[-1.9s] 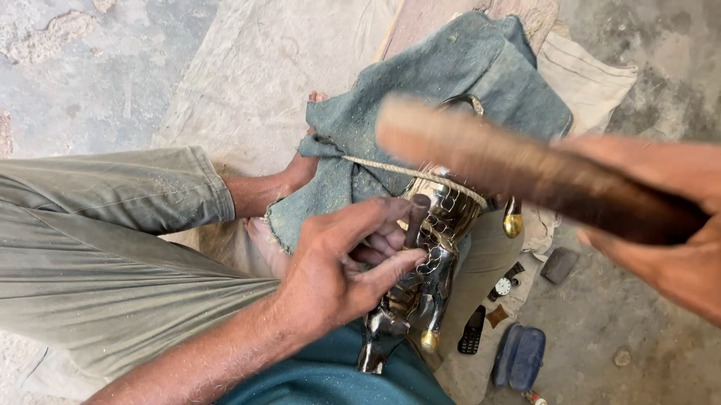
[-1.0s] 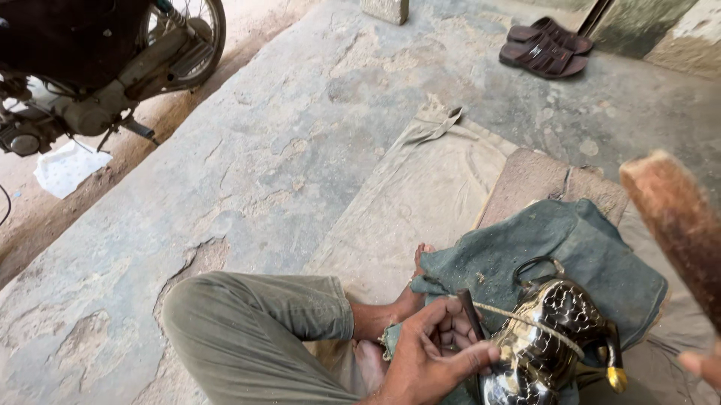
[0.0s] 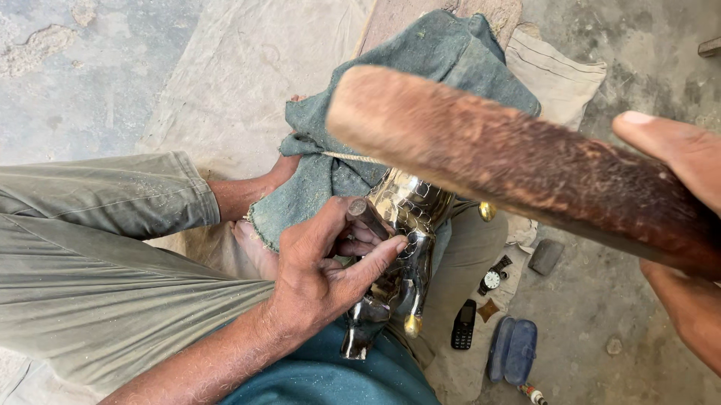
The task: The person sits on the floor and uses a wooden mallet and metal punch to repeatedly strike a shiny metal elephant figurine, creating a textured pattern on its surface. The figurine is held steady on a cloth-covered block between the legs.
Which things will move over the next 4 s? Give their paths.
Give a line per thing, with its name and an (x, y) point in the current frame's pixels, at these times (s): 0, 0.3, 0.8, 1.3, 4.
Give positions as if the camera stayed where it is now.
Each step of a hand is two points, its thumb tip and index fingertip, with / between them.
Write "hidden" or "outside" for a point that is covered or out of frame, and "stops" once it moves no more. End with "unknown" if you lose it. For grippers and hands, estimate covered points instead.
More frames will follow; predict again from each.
wooden mallet: (530, 169) (475, 158) (502, 199) (528, 116) (496, 113)
left hand: (396, 247)/(376, 221) (396, 246)/(376, 217) (400, 245)/(378, 217) (398, 250)/(381, 213) (366, 194)/(376, 178)
right hand: (616, 230)/(622, 147) (614, 226)/(622, 144) (601, 241)/(614, 173) (627, 215)/(648, 176) (405, 168)/(418, 130)

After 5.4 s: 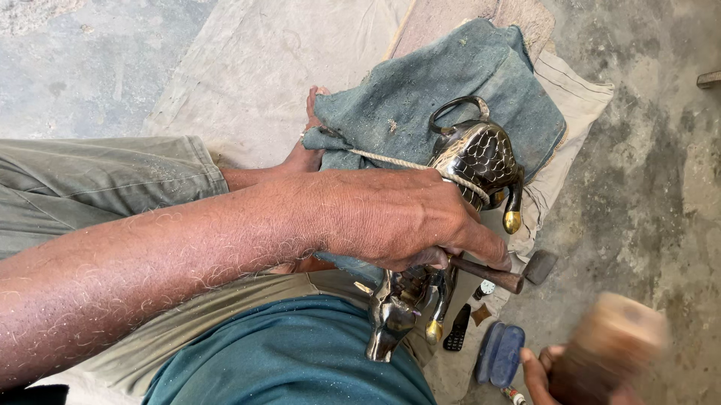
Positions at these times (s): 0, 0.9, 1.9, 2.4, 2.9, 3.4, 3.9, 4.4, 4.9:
wooden mallet: (603, 358) (634, 346) (610, 143) (552, 196) (584, 221) (667, 359) (676, 365) (695, 362) (676, 327)
metal punch: (487, 273) (461, 214) (427, 204) (422, 209) (455, 217) (480, 244) (490, 261) (483, 241) (461, 205)
left hand: (444, 270)/(516, 265) (432, 244)/(476, 193) (421, 242)/(430, 193) (424, 245)/(418, 202) (433, 252)/(458, 197) (448, 261)/(499, 229) (447, 266)/(516, 246) (450, 253)/(515, 212) (430, 232)/(468, 186)
right hand: (529, 356)/(552, 357) (638, 314)/(649, 327) (605, 267)/(610, 217) (588, 223)/(591, 184) (616, 259)/(626, 233) (604, 351)/(620, 320) (614, 327)/(601, 340) (611, 336)/(628, 354) (610, 284)/(637, 254)

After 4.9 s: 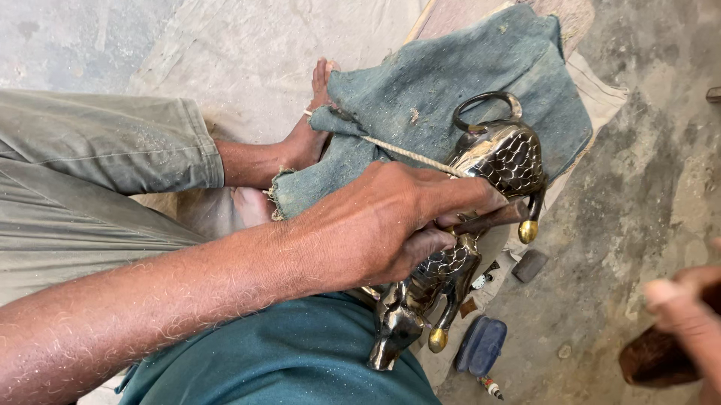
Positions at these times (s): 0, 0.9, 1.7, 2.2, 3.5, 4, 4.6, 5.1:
wooden mallet: (670, 349) hidden (606, 173) (679, 345) (577, 97) (612, 237) (684, 356) (635, 314)
metal punch: (491, 219) (430, 188) (476, 216) (506, 247) (437, 175) (486, 214) (521, 226) (509, 247)
left hand: (450, 243)/(504, 200) (436, 228)/(426, 190) (452, 247)/(479, 200) (448, 255)/(526, 232) (438, 225)/(435, 163) (470, 243)/(501, 188) (481, 256)/(539, 217) (462, 259)/(528, 236)
right hand: (610, 300)/(642, 271) (612, 259)/(622, 191) (621, 257)/(622, 196) (596, 323)/(630, 313) (630, 169)/(605, 121) (626, 296)/(640, 269) (589, 323)/(609, 341) (604, 331)/(625, 307)

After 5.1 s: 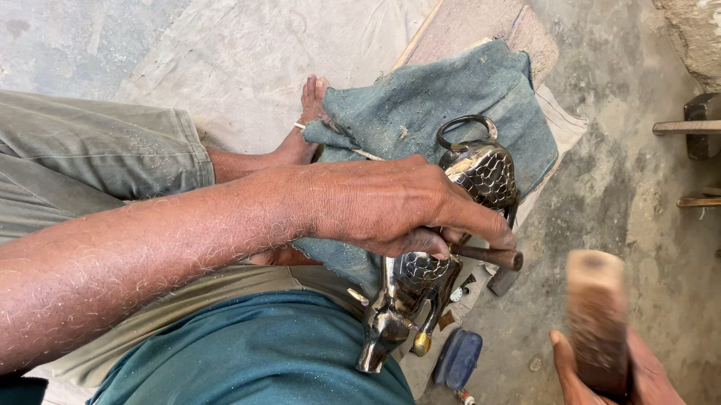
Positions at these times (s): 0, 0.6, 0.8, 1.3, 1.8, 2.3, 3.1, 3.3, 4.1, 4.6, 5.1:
wooden mallet: (597, 324) (667, 325) (667, 294) (616, 148) (538, 148) (610, 194) (693, 357) (687, 382) (670, 358) (678, 334) (653, 230)
metal punch: (487, 255) (486, 238) (484, 232) (418, 176) (423, 177) (483, 202) (493, 270) (490, 274) (488, 222) (490, 216) (480, 210)
left hand: (445, 266)/(503, 246) (462, 255)/(504, 227) (451, 253)/(491, 222) (428, 216)/(416, 179) (435, 221)/(421, 182) (460, 240)/(491, 180) (447, 271)/(508, 261) (447, 275)/(510, 269) (466, 251)/(517, 214) (457, 244)/(511, 200) (442, 243)/(488, 197)
right hand: (571, 341)/(588, 318) (579, 321)/(597, 310) (579, 322)/(600, 305) (611, 240)/(631, 211) (585, 184)/(559, 134) (607, 265)/(613, 233) (589, 336)/(609, 338) (596, 339)/(614, 335) (601, 332)/(626, 319) (615, 322)/(631, 309) (602, 286)/(640, 245)

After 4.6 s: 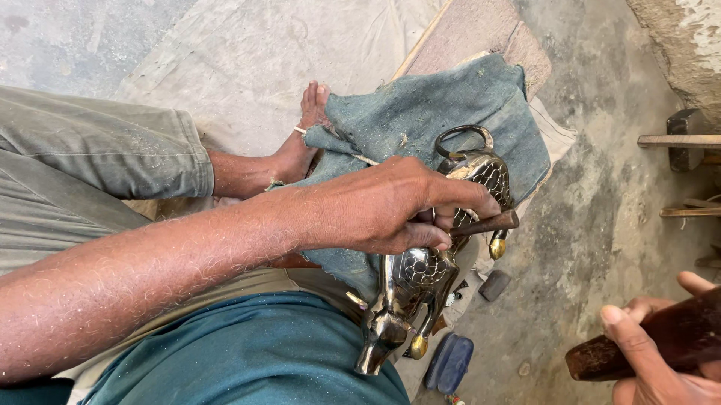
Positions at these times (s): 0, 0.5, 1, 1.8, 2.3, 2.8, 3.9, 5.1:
wooden mallet: (659, 340) (636, 240) (524, 310) (546, 279) (594, 266) (561, 142) (614, 121) (538, 243)
metal punch: (484, 225) (475, 218) (413, 178) (404, 183) (425, 192) (435, 192) (417, 196) (485, 222)
shiny metal animal figurine: (434, 245) (434, 245) (426, 238) (423, 231) (428, 246) stops
left hand: (452, 251)/(504, 210) (438, 250)/(483, 206) (401, 221)/(417, 164) (407, 222)/(403, 192) (431, 231)/(426, 188) (436, 234)/(438, 183) (433, 231)/(418, 200) (452, 249)/(482, 205)
right hand: (600, 328)/(616, 316) (588, 293)/(624, 254) (503, 284)/(532, 273) (455, 237)/(466, 234) (565, 268)/(588, 237) (564, 212)/(579, 191) (566, 197)/(569, 187) (534, 309)/(547, 287)

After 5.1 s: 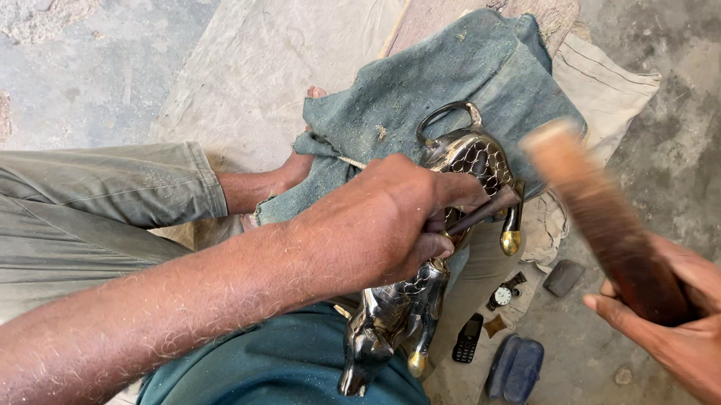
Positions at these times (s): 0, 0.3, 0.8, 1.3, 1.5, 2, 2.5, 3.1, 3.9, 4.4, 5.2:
wooden mallet: (606, 225) (644, 323) (647, 392) outside outside (642, 296) (714, 142) (598, 170) (588, 159) (633, 254) outside
metal punch: (484, 211) (499, 245) (502, 285) (501, 317) (511, 310) (444, 194) (448, 196) (448, 208) (449, 201) (495, 227) (524, 314)
left hand: (444, 249)/(481, 191) (462, 270)/(513, 233) (447, 294)/(527, 286) (445, 303)/(511, 315) (499, 293)/(540, 332) (431, 244)/(433, 199) (434, 245)/(446, 186) (437, 253)/(448, 201) (446, 253)/(449, 200) (460, 263)/(501, 208) (477, 311)/(541, 323)
right hand: (608, 310)/(625, 282) (574, 339)/(607, 307) (556, 365)/(580, 362) (581, 380)/(587, 394) (555, 364)/(596, 365) (581, 316)/(606, 285) (648, 268)/(675, 246) (627, 250)/(630, 211) (642, 220)/(667, 220) (621, 321)/(651, 303) (524, 375)/(546, 379)

